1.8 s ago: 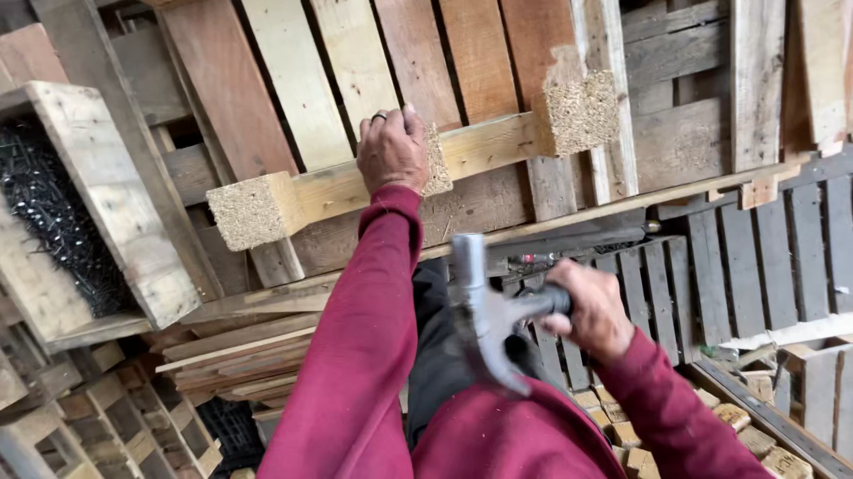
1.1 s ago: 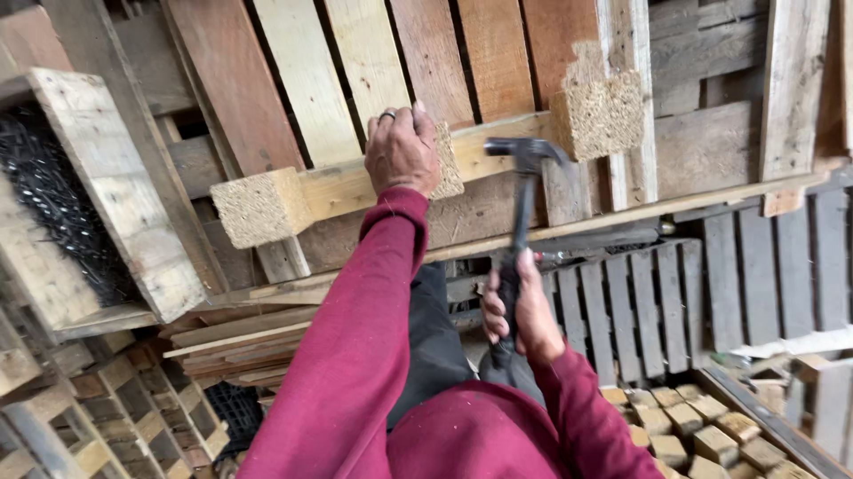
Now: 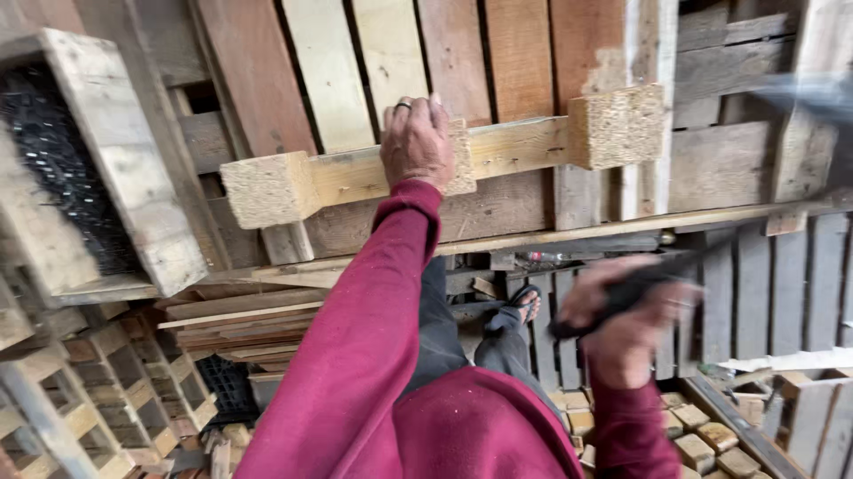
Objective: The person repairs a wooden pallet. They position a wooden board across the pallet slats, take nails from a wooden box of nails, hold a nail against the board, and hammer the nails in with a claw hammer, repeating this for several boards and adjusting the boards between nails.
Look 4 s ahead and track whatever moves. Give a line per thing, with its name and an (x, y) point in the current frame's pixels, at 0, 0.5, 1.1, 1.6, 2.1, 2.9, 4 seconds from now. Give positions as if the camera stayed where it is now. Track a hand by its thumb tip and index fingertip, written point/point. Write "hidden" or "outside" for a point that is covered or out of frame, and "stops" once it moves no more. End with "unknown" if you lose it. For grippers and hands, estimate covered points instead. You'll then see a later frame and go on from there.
claw hammer with black grip: (726, 239) (769, 243) (673, 240) (635, 204) (595, 181) (564, 190) (442, 220)
left hand: (435, 101)/(433, 121) (444, 86)/(440, 102) (439, 79)/(434, 91) (450, 71)/(444, 82) (453, 74)/(448, 90) (237, 106)/(234, 110) (244, 121)/(232, 112)
right hand: (678, 290)/(611, 278) (658, 287)/(615, 269) (603, 256)/(577, 256) (582, 231)/(570, 239) (590, 227)/(572, 245) (552, 229)/(550, 244) (437, 248)/(451, 261)

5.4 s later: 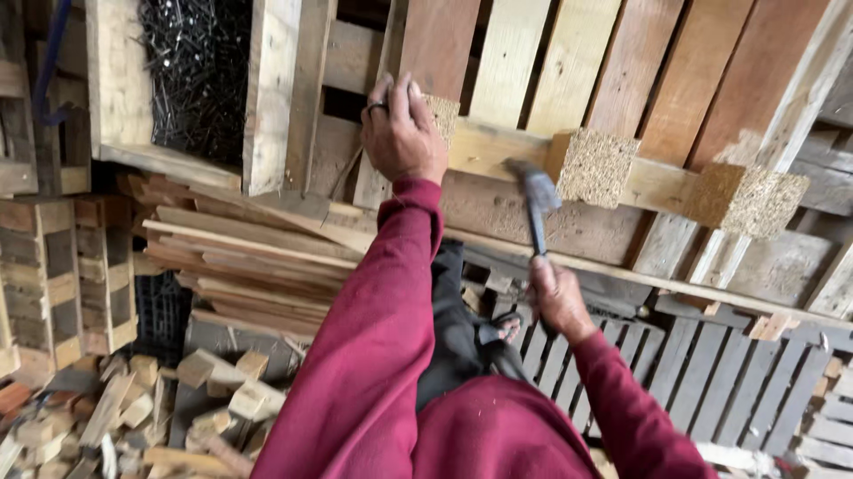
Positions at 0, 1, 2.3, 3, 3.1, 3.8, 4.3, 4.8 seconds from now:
claw hammer with black grip: (537, 233) (495, 234) (527, 278) outside outside (851, 142) (842, 136) (842, 136)
left hand: (413, 84)/(408, 71) (398, 91)/(390, 72) (412, 134)/(418, 110) (628, 182)/(617, 160) (623, 173)/(610, 156) (622, 152)/(595, 145) (616, 162)/(581, 134) (611, 208)/(586, 157)
right hand: (544, 259)/(538, 277) (516, 284)/(524, 284) (528, 311)/(532, 328) (791, 291)/(768, 296) (804, 274)/(786, 284) (805, 180)/(838, 163) (713, 190)/(734, 170) (711, 225)/(722, 212)

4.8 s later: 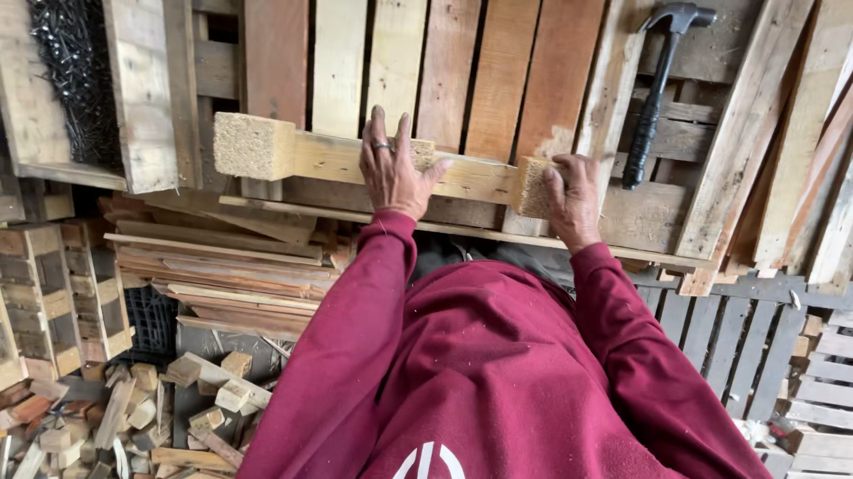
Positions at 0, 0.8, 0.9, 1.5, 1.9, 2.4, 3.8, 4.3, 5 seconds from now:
wide pale board with dark knots: hidden hidden hidden (237, 188) (237, 188) (237, 188) (160, 229) (155, 235) (126, 229)
cream wooden board: hidden hidden hidden hidden hidden (176, 236) (186, 224) (198, 220) (202, 202)
pale board with brown edge: hidden hidden hidden hidden hidden (177, 251) (180, 234) (189, 231) (202, 286)
left hand: (447, 165)/(403, 120) (446, 157)/(383, 108) (409, 149)/(363, 125) (342, 366)/(352, 329) outside (264, 327)/(270, 321) (177, 225)/(214, 211) (189, 215)/(216, 212) (256, 280)/(262, 278)
right hand: (548, 172)/(558, 159) (569, 147)/(572, 141) (545, 131)/(551, 129) (409, 253)/(409, 245) (397, 273)/(403, 264) (318, 266)/(327, 247) (187, 236)/(213, 238) (198, 234)/(221, 224) (254, 214)/(236, 179)

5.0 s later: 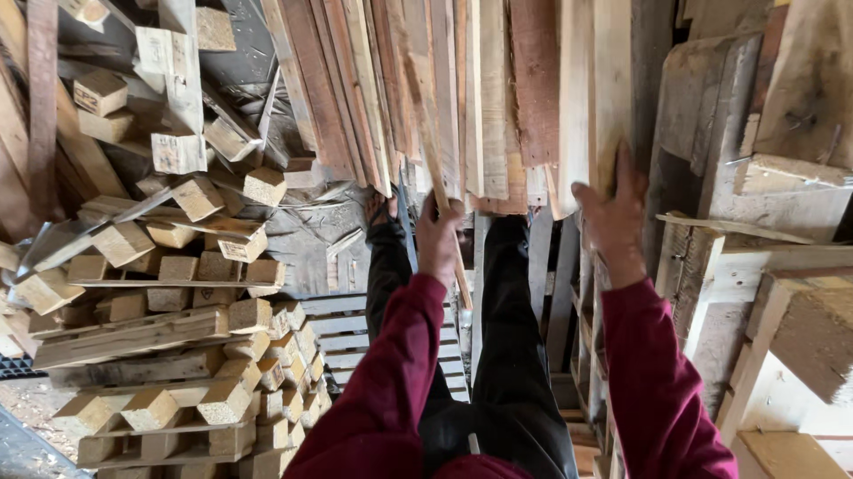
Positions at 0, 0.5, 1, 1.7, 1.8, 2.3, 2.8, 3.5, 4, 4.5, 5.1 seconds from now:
weathered grey-brown board: hidden hidden hidden (456, 115) (456, 115) (457, 103) (439, 195) (502, 234) (491, 292) (682, 414) outside
pale yellow board: (490, 93) (490, 93) (483, 100) (446, 111) (441, 117) (407, 120) (270, 73) (483, 170) (495, 175) (543, 183) outside
pinkish-brown board: (446, 87) (446, 87) (424, 94) (423, 105) (414, 110) (346, 109) (161, 29) (458, 213) (466, 229) (562, 261) outside
wide pale board with dark knots: (613, 80) (555, 64) (492, 57) stops
cream wooden board: (576, 93) (555, 73) (545, 93) (545, 93) (545, 93) (545, 93) (545, 93) hidden hidden hidden hidden
pale board with brown edge: (424, 120) (381, 79) (381, 79) (381, 79) (381, 79) (381, 79) (381, 79) (381, 79) (381, 79) hidden hidden
left hand: (462, 213)/(444, 184) (458, 131)/(430, 112) (430, 139)/(429, 142) (430, 172)/(431, 156) (430, 182)/(438, 173) (371, 278)/(387, 265) (370, 264)/(376, 242) (496, 197)/(509, 198) (495, 257)/(506, 254) outside/(556, 451) outside
right hand: (572, 193)/(619, 146) (546, 150)/(603, 109) (473, 162)/(488, 167) (456, 203)/(448, 196) (456, 194)/(455, 185) (432, 182)/(448, 154) (459, 256)/(459, 217) (514, 249)/(462, 238) (493, 331)/(458, 290) outside outside

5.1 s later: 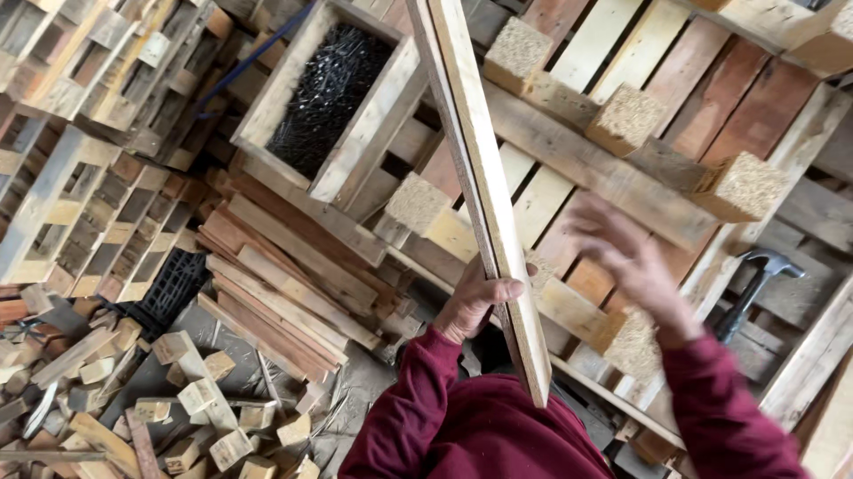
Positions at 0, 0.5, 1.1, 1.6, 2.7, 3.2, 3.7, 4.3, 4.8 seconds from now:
weathered grey-brown board: (593, 166) (593, 166) (593, 166) (572, 186) (597, 166) (607, 152) (592, 154) (578, 152) (569, 147)
pale yellow board: (486, 173) (670, 95) (616, 87) (576, 81) stops
pinkish-brown board: (469, 173) (520, 176) (548, 243) (536, 266) stops
left hand: (517, 289)/(524, 256) (553, 260)/(562, 241) (565, 333)/(565, 328) (549, 233)/(565, 187) (555, 189)/(602, 139) (681, 264)/(730, 211) (654, 236)/(708, 179) (664, 241)/(719, 188) (678, 239)/(725, 185)
right hand: (589, 244)/(585, 198) (707, 153)/(730, 104) (647, 298)/(648, 291) (662, 284)/(672, 285) (731, 290)/(735, 292) (735, 270)/(729, 261) (730, 253)/(728, 249) stops

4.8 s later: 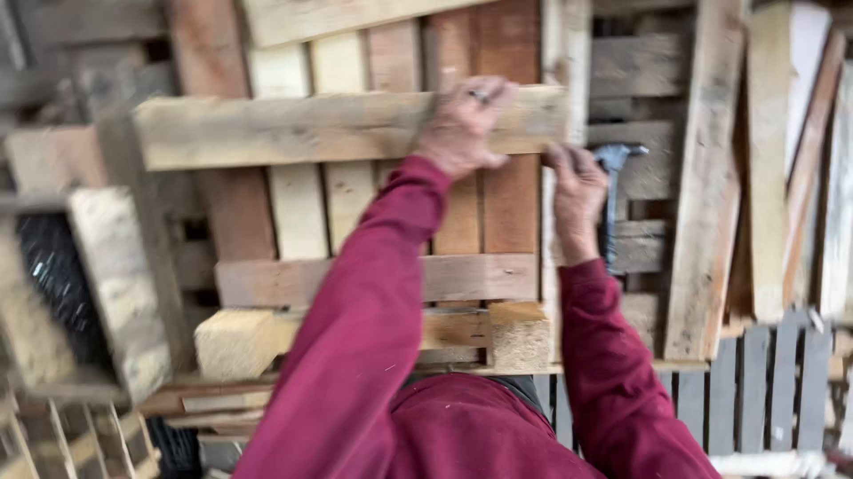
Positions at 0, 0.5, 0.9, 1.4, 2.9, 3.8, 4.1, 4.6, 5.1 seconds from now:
weathered grey-brown board: (349, 128) (102, 209) stops
handful of dark nails: hidden hidden hidden (108, 301) (61, 313) (82, 317) (67, 330) (82, 324) (74, 340)
left hand: (504, 163)/(507, 82) (311, 284)/(310, 278) (109, 344)/(111, 336) (108, 353)/(95, 352) (24, 339)/(32, 312) (51, 329)/(49, 319) (38, 333)/(36, 334) (42, 329)/(42, 316) (27, 348)/(34, 342)
right hand: (555, 150)/(555, 143) (393, 239)/(386, 232) (138, 334)/(130, 329) (118, 323)/(86, 309) (75, 297)/(70, 291) (56, 274)/(54, 270) (115, 305)/(110, 296) (58, 288)/(64, 290) (73, 269)/(59, 274)

